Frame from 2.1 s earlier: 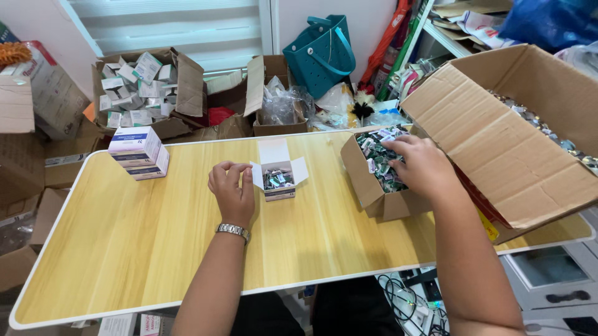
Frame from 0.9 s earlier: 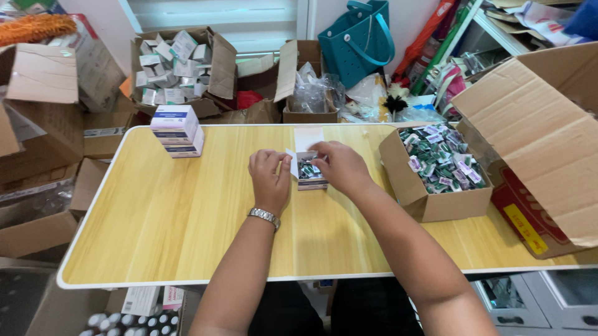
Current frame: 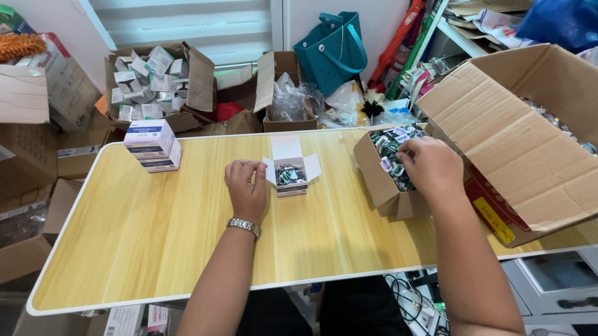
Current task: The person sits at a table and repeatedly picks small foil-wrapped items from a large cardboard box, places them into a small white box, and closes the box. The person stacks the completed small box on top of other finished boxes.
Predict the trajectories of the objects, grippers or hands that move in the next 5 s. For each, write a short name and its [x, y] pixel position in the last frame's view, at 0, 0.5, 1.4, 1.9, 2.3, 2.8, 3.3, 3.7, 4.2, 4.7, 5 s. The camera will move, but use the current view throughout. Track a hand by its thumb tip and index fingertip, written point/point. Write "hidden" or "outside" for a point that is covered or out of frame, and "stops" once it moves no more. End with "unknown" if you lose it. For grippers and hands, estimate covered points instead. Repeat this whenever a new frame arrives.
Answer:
left hand: [263, 166]/[263, 168] [267, 167]/[265, 167] [266, 167]/[264, 166] [269, 167]/[267, 167] [271, 168]/[268, 166] [272, 169]/[270, 168] [275, 171]/[273, 169] [276, 171]/[273, 168] [271, 168]/[268, 164] stops
right hand: [399, 155]/[402, 154] [316, 159]/[321, 151] [419, 156]/[424, 155] [331, 157]/[337, 145] [404, 176]/[411, 166] [393, 142]/[398, 145] [344, 167]/[342, 158] [397, 181]/[402, 172] [409, 171]/[412, 170] [417, 184]/[419, 178] [417, 184]/[420, 179]

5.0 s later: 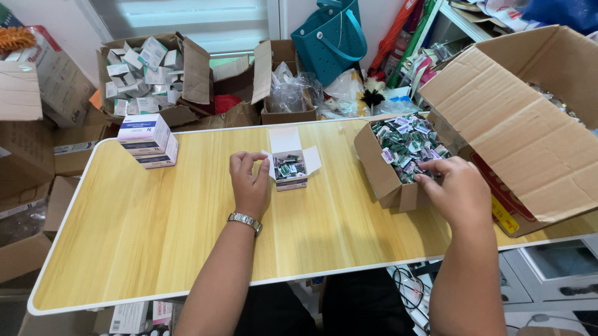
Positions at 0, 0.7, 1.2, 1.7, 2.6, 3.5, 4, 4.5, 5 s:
few small foil packets: hidden hidden hidden hidden [417, 126] [358, 124] [331, 122] [305, 140] hidden
left hand: [268, 161]/[265, 158] [279, 168]/[254, 146] [291, 189]/[254, 144] [312, 159]/[284, 128] [436, 135]/[419, 124] [418, 103]/[410, 106] [325, 103]/[330, 112] [298, 141]/[306, 125] [302, 152]/[304, 151]
right hand: [420, 177]/[423, 172] [406, 143]/[411, 142] [316, 150]/[319, 138] [314, 155]/[317, 139] [310, 157]/[315, 145] [309, 157]/[312, 147] [326, 151]/[324, 135] [329, 145]/[321, 145] [331, 144]/[332, 138]

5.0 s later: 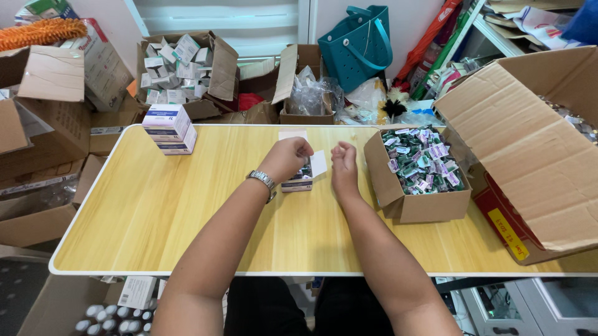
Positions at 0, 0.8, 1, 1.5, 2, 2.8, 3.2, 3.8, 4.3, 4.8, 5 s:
medium cardboard box of green foil packets: [421, 172] [421, 172] [421, 172] [404, 168] [396, 169] [395, 172] [410, 177] stops
left hand: [305, 155]/[308, 154] [323, 176]/[324, 170] [336, 174]/[325, 151] [369, 134]/[357, 119] [367, 132]/[360, 124] [365, 135]/[364, 126] [377, 137]/[374, 129] [386, 156]/[381, 141] [399, 158]/[399, 145] [393, 133]/[400, 132] [397, 141]/[407, 144]
right hand: [337, 150]/[340, 144] [338, 154]/[348, 141] [341, 157]/[346, 141] [452, 194]/[449, 180] [438, 196]/[438, 177] [452, 174]/[452, 157] [438, 148]/[436, 141] [442, 151]/[439, 149] [438, 154]/[437, 150] [441, 148]/[440, 143] [417, 152]/[422, 146]

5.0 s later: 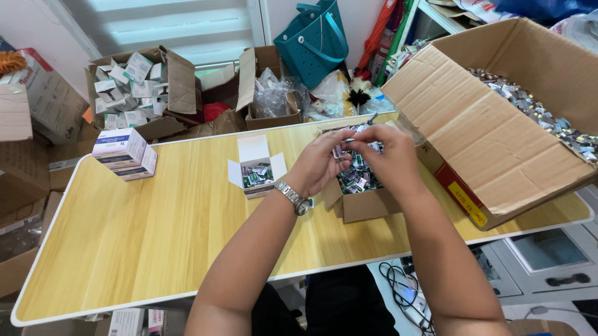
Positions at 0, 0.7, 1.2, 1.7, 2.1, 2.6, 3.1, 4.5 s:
small foil packet: hidden hidden hidden hidden [348, 157] [321, 149] [268, 151] hidden
left hand: [337, 136]/[348, 137] [260, 155]/[266, 151] [265, 157]/[273, 149] [325, 162]/[332, 155] [349, 162]/[353, 152] [318, 151]/[313, 149] [278, 151]/[272, 147] [316, 162]/[313, 157]
right hand: [354, 145]/[358, 138] [362, 172]/[364, 148] [368, 163]/[370, 156] [369, 162]/[371, 153] [368, 160]/[371, 151] [363, 157]/[364, 144] [365, 164]/[366, 157] [354, 152]/[355, 148]

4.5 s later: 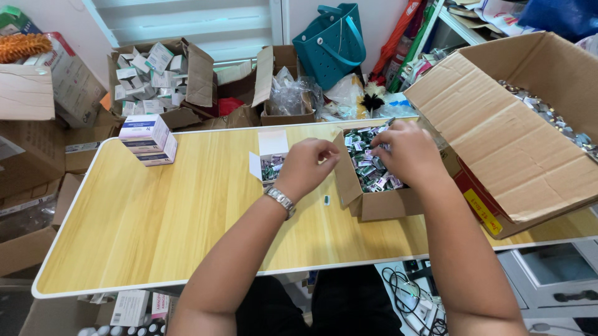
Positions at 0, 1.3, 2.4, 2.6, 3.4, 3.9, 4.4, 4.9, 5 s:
small open white box: [272, 169] [272, 169] [268, 173] [269, 175] [279, 187] stops
small foil packet: hidden hidden hidden hidden [309, 160] [290, 171] hidden hidden hidden
left hand: [337, 158]/[334, 154] [243, 162]/[224, 146] [270, 195]/[238, 144] [270, 197]/[240, 145] [277, 211]/[257, 151] stops
right hand: [374, 151]/[376, 148] [318, 217]/[313, 203] [385, 164]/[381, 136] [376, 166]/[372, 144] [312, 163]/[307, 156] [290, 180]/[289, 172] [314, 156]/[307, 134] [374, 159]/[374, 151] [376, 158]/[375, 151]

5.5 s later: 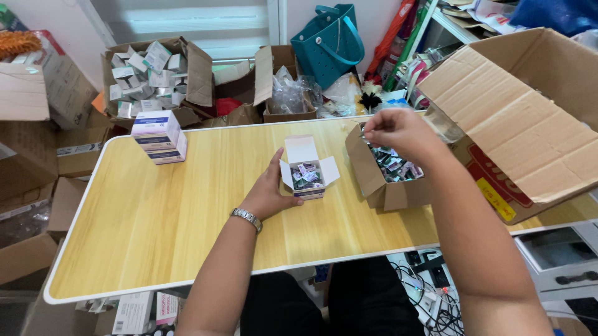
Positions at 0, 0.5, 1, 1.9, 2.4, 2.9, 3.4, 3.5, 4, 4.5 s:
small foil packet: [363, 133] [313, 156] hidden hidden hidden hidden hidden hidden hidden hidden
small foil packet: hidden hidden hidden [416, 166] [416, 142] [336, 157] [321, 149] [317, 146] [313, 157] [311, 160]
left hand: [302, 204]/[280, 146] [301, 204]/[280, 146] [302, 204]/[281, 146] [302, 196]/[276, 144] [294, 184]/[273, 147] [313, 181]/[297, 157] [306, 176]/[302, 162] [309, 176]/[303, 159] [307, 173]/[299, 168] [296, 164]/[290, 161]
right hand: [368, 138]/[368, 134] [317, 155]/[315, 152] [319, 159]/[310, 151] [414, 171]/[423, 158] [417, 144]/[421, 143] [344, 161]/[344, 158] [324, 152]/[323, 153] [320, 152]/[319, 153] [316, 160]/[316, 160] [313, 164]/[315, 164]

